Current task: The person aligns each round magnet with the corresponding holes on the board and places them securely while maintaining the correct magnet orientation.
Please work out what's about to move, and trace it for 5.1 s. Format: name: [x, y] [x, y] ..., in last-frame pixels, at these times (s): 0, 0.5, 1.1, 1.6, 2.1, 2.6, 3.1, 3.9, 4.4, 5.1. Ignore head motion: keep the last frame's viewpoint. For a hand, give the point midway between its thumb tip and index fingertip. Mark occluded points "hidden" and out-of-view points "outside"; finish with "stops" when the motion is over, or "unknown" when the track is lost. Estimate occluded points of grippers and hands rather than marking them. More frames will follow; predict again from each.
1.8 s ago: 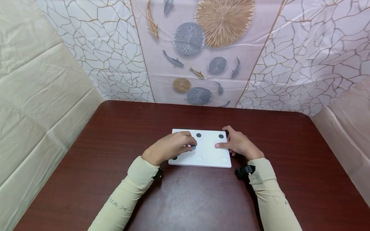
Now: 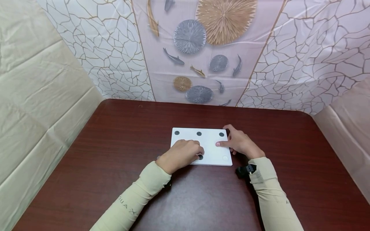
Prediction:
round dark gray magnet: [160, 158] [160, 158] [160, 158] [160, 158] [160, 158] [160, 158] [160, 158] [160, 158] [161, 157] [164, 151]
left hand: [202, 156] [202, 155] [196, 148] [179, 144] [168, 151] [164, 157] [164, 158] [164, 158] [164, 157] [167, 153]

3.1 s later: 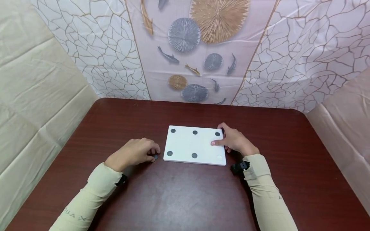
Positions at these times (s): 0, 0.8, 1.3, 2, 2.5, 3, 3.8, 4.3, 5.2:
round dark gray magnet: [155, 157] [155, 156] [156, 156] [159, 150] [163, 146] [167, 144] [176, 143] [184, 142] [195, 143]
left hand: [160, 157] [159, 157] [159, 156] [162, 151] [166, 147] [170, 145] [180, 144] [188, 145] [199, 145]

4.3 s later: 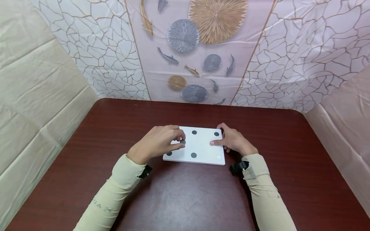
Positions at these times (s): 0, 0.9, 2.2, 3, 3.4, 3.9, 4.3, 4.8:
round dark gray magnet: [183, 142] [194, 142] [209, 147] [216, 151] [218, 153] [219, 156] stops
left hand: [187, 145] [198, 145] [214, 149] [219, 152] [221, 154] [221, 157] stops

